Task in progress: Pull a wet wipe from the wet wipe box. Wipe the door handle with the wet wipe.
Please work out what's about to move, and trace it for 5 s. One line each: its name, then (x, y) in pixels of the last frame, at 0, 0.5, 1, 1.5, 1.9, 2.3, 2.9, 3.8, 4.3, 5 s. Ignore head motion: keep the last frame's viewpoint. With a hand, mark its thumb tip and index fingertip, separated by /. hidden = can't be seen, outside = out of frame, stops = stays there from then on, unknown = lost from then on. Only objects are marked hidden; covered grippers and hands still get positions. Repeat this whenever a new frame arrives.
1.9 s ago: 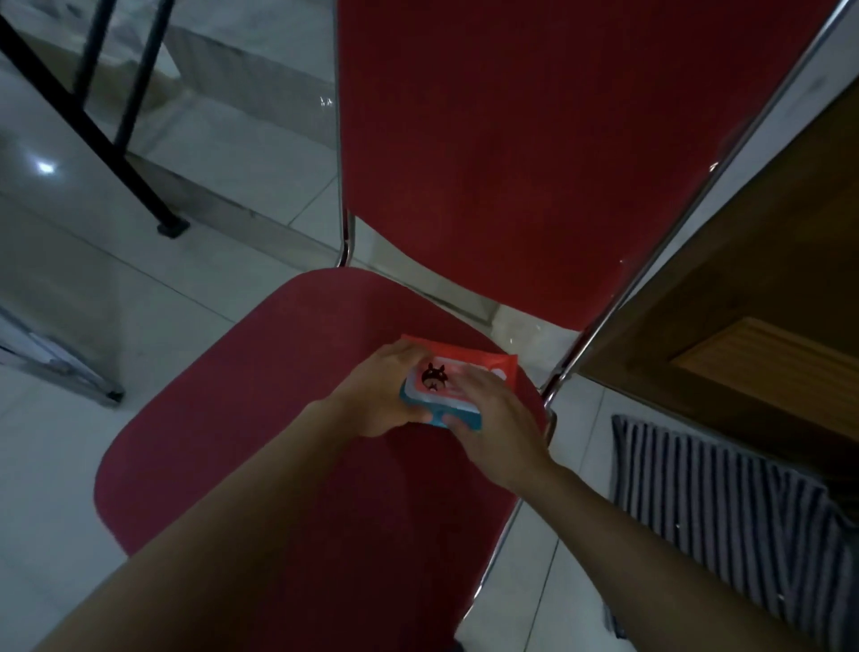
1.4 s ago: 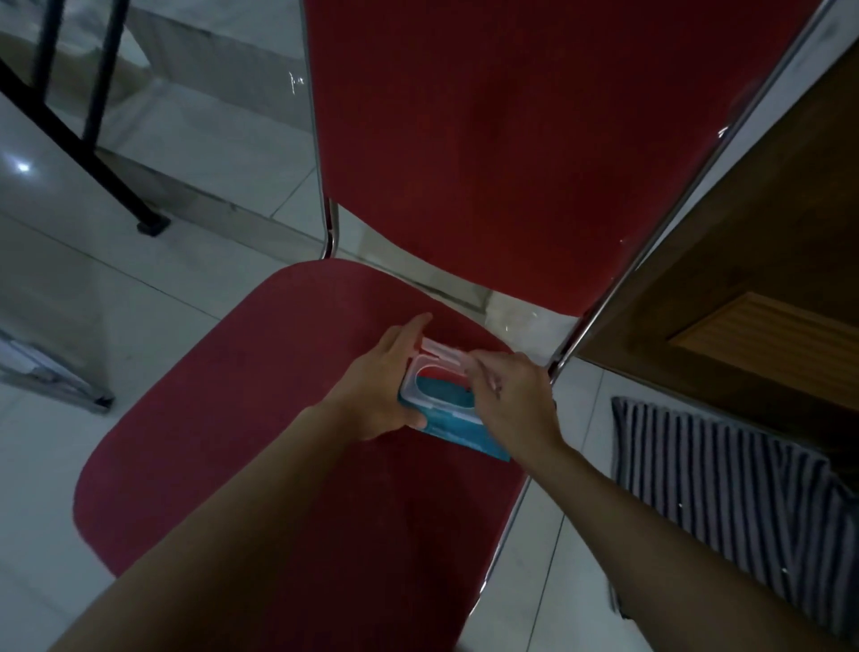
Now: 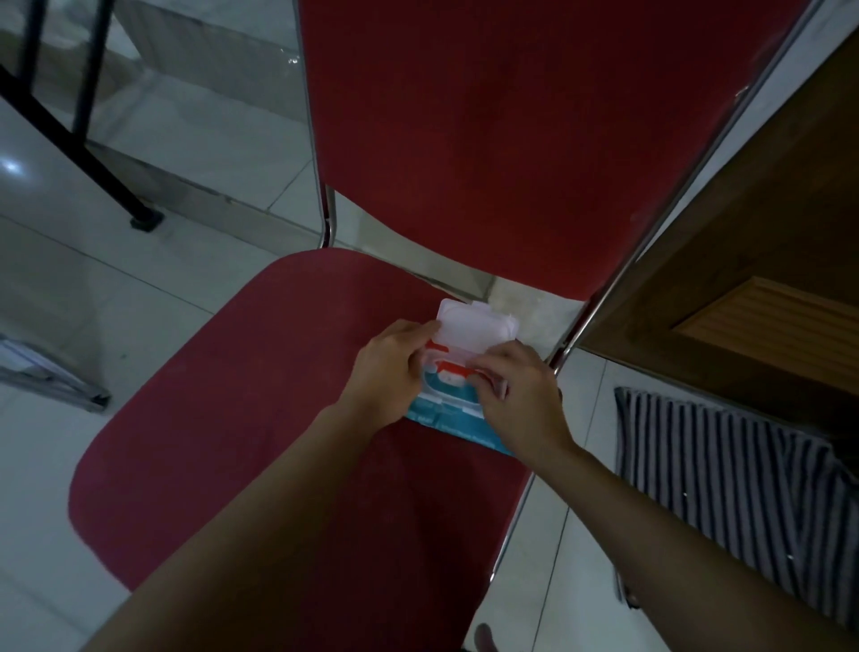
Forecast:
red and teal wet wipe pack: (459, 393) (456, 394) (468, 402) (474, 405) (478, 407) (475, 405) (470, 401) (706, 470) (706, 470) hidden
white wet wipe: (452, 378) (452, 378) (480, 371) (543, 425) (544, 437) (543, 441) (520, 436) outside hidden hidden
left hand: (417, 347)/(437, 316) (418, 349)/(434, 315) (421, 361)/(437, 322) (427, 352)/(438, 346) (459, 383)/(449, 372) (496, 395)/(450, 366) (446, 391)/(420, 356) outside unknown
right hand: (471, 375)/(467, 361) (466, 356)/(462, 364) (509, 345)/(490, 350) (549, 353)/(537, 354) (536, 365)/(515, 330) (532, 377)/(502, 351) (522, 429)/(491, 394) outside unknown

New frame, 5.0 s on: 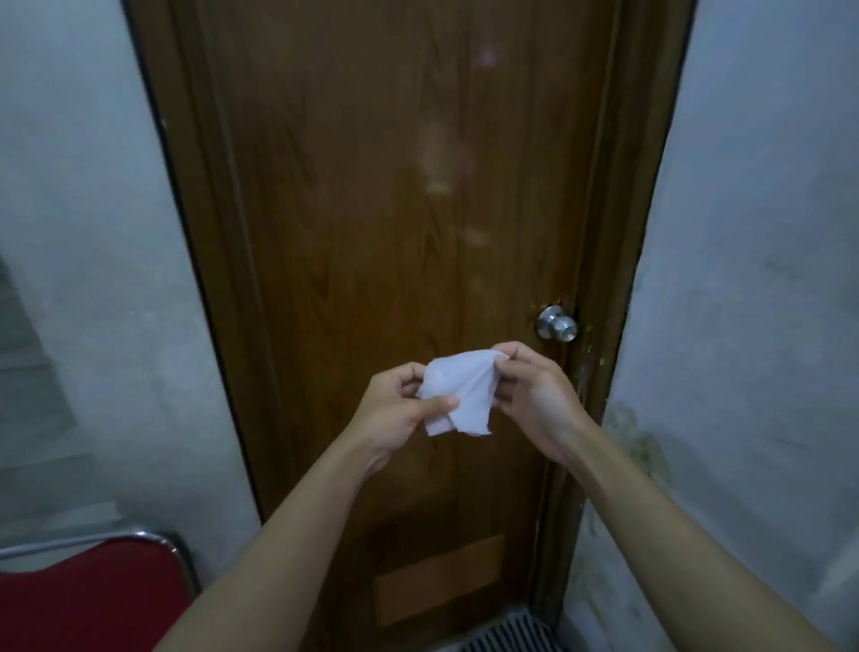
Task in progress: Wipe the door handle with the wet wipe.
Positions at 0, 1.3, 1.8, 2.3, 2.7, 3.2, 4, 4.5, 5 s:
white wet wipe: (460, 390) (583, 308) (570, 324) (576, 326) (566, 321) (565, 323) (574, 333) (567, 323) (575, 342)
left hand: (462, 396)/(451, 380) (564, 331)/(550, 302) (572, 336)/(548, 299) (566, 340)/(547, 303) (561, 342)/(546, 304) stops
right hand: (493, 357)/(483, 366) (596, 317)/(583, 297) (582, 334)/(571, 319) (582, 330)/(569, 319) (577, 327)/(563, 313) (576, 338)/(569, 315) (576, 346)/(575, 321) (570, 330)/(561, 317) (574, 343)/(570, 324)

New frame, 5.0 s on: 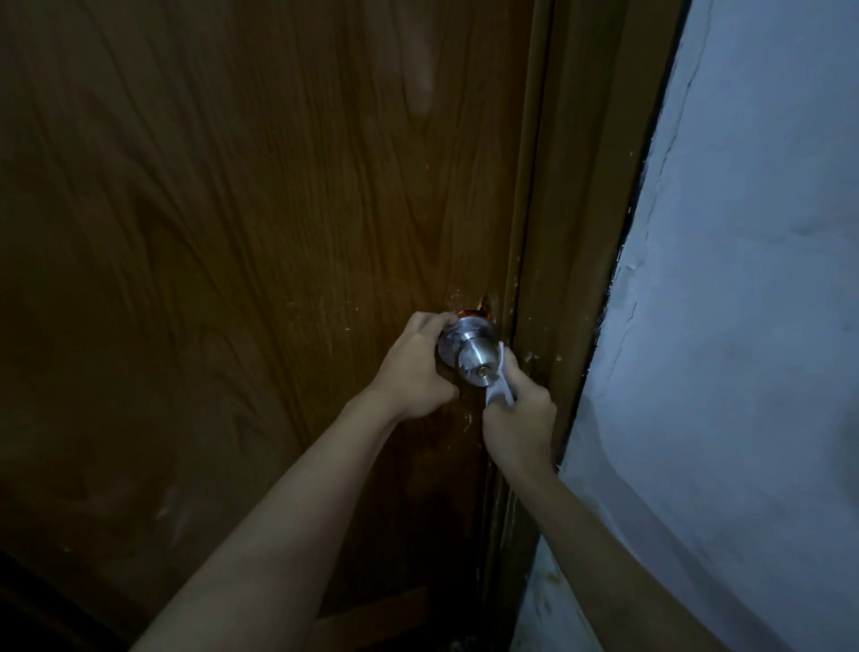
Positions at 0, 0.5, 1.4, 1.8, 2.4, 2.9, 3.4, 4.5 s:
white wet wipe: (499, 383) (471, 389) (484, 343) (472, 344) (481, 380) (484, 355) (474, 358) (481, 389)
left hand: (458, 388)/(456, 313) (454, 392)/(453, 314) (450, 394)/(452, 315) (452, 391)/(451, 313) (484, 399)/(476, 375) (476, 359)/(484, 330) (475, 368)/(459, 349) (486, 384)/(495, 377)
right hand: (495, 387)/(497, 346) (471, 391)/(465, 364) (485, 380)/(481, 331) (487, 383)/(475, 334) (477, 396)/(481, 376) (507, 377)/(499, 332) (479, 369)/(487, 332) (486, 375)/(485, 346)

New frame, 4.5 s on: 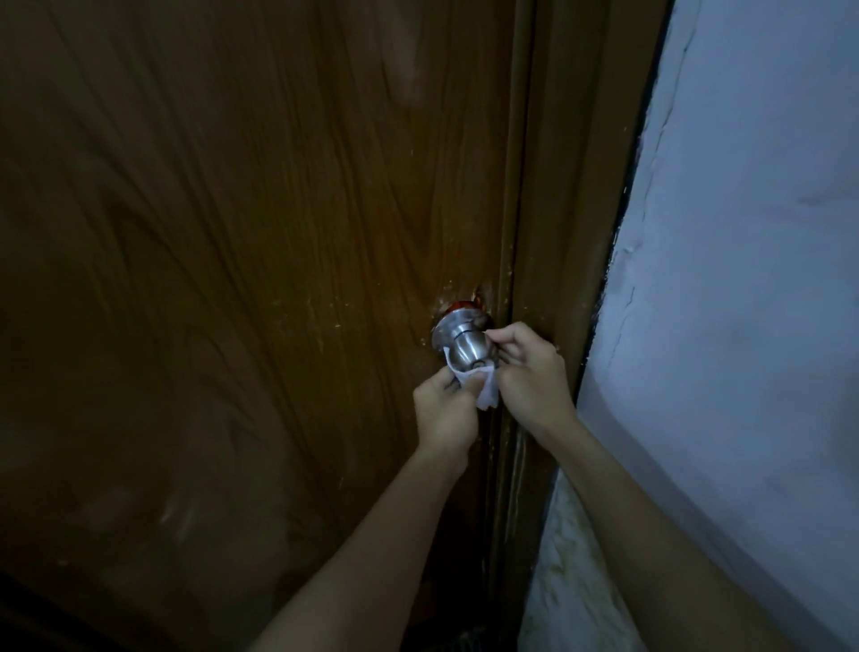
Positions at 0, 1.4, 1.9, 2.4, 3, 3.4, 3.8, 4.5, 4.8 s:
white wet wipe: (478, 382) (475, 324) (449, 322) (433, 331) (447, 319) (429, 346) (448, 317) (442, 327) (424, 352)
left hand: (483, 376)/(491, 369) (446, 343)/(469, 318) (404, 379)/(452, 317) (408, 389)/(445, 333) (425, 381)/(451, 316) (402, 412)/(436, 348) (417, 393)/(446, 307) (397, 393)/(448, 332) (450, 430)/(446, 338)
right hand: (482, 367)/(480, 337) (464, 350)/(479, 340) (460, 348)/(480, 339) (458, 348)/(480, 339) (458, 350)/(479, 337) (460, 349)/(478, 340) (461, 348)/(477, 337) (461, 348)/(477, 340) (507, 356)/(466, 369)

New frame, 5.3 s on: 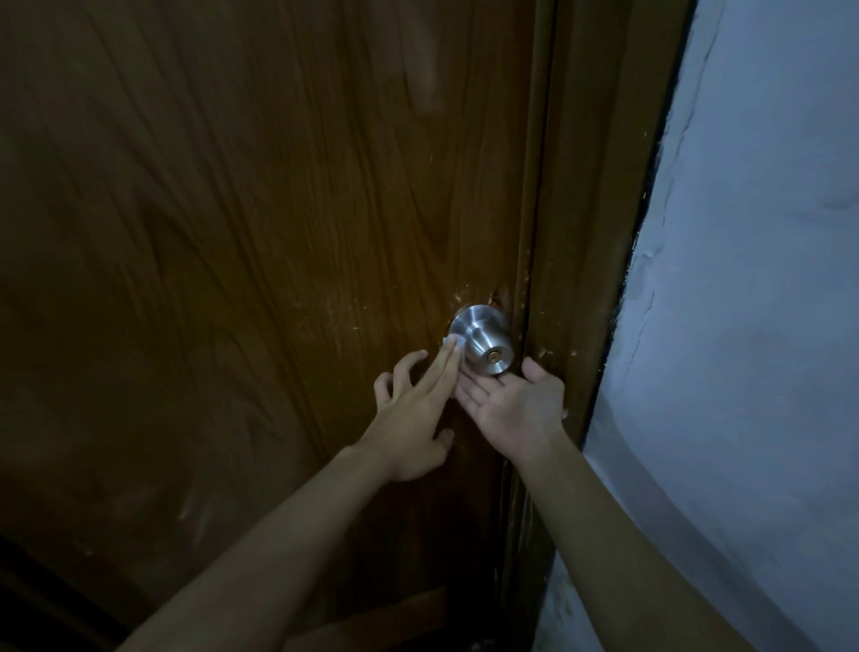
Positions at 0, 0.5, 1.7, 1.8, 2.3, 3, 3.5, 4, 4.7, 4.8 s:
white wet wipe: (456, 343) (514, 332) (474, 303) (499, 297) (506, 307) (512, 331) (466, 374) (510, 334) (485, 334) (497, 326)
left hand: (455, 434)/(461, 337) (469, 406)/(460, 314) (473, 382)/(461, 307) (469, 383)/(458, 305) (462, 374)/(458, 302) (456, 344)/(468, 296) (471, 368)/(475, 303) (458, 376)/(471, 303) stops
right hand: (518, 355)/(468, 359) (532, 333)/(505, 323) (464, 339)/(460, 312) (474, 331)/(470, 303) (475, 342)/(479, 305) (471, 361)/(492, 324) (473, 391)/(466, 370) (507, 361)/(503, 342) (500, 378)/(497, 344) (500, 377)/(500, 336)

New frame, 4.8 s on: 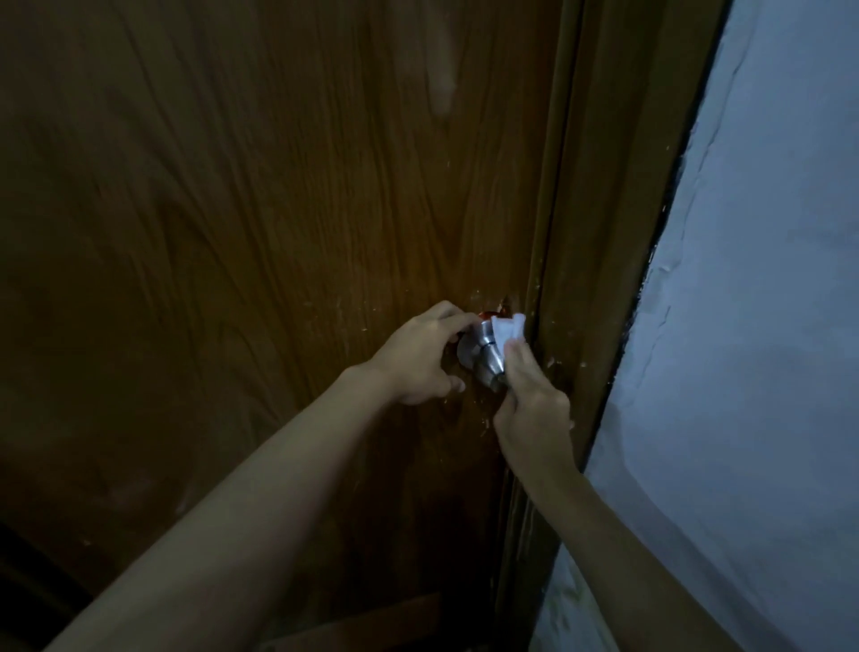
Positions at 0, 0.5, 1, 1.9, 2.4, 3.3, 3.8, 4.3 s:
white wet wipe: (507, 333) (492, 345) (483, 333) (468, 361) (461, 364) (537, 367) (468, 407) (480, 397)
left hand: (468, 385)/(483, 314) (467, 385)/(483, 314) (463, 382)/(483, 312) (456, 386)/(482, 313) (459, 389)/(482, 313) (470, 395)/(472, 313) (451, 407)/(448, 350) (461, 386)/(479, 382)
right hand: (508, 385)/(510, 344) (514, 383)/(501, 361) (485, 359)/(477, 332) (508, 335)/(489, 338) (491, 357)/(479, 349) (558, 379)/(538, 356) (485, 420)/(467, 403) (508, 406)/(501, 398)

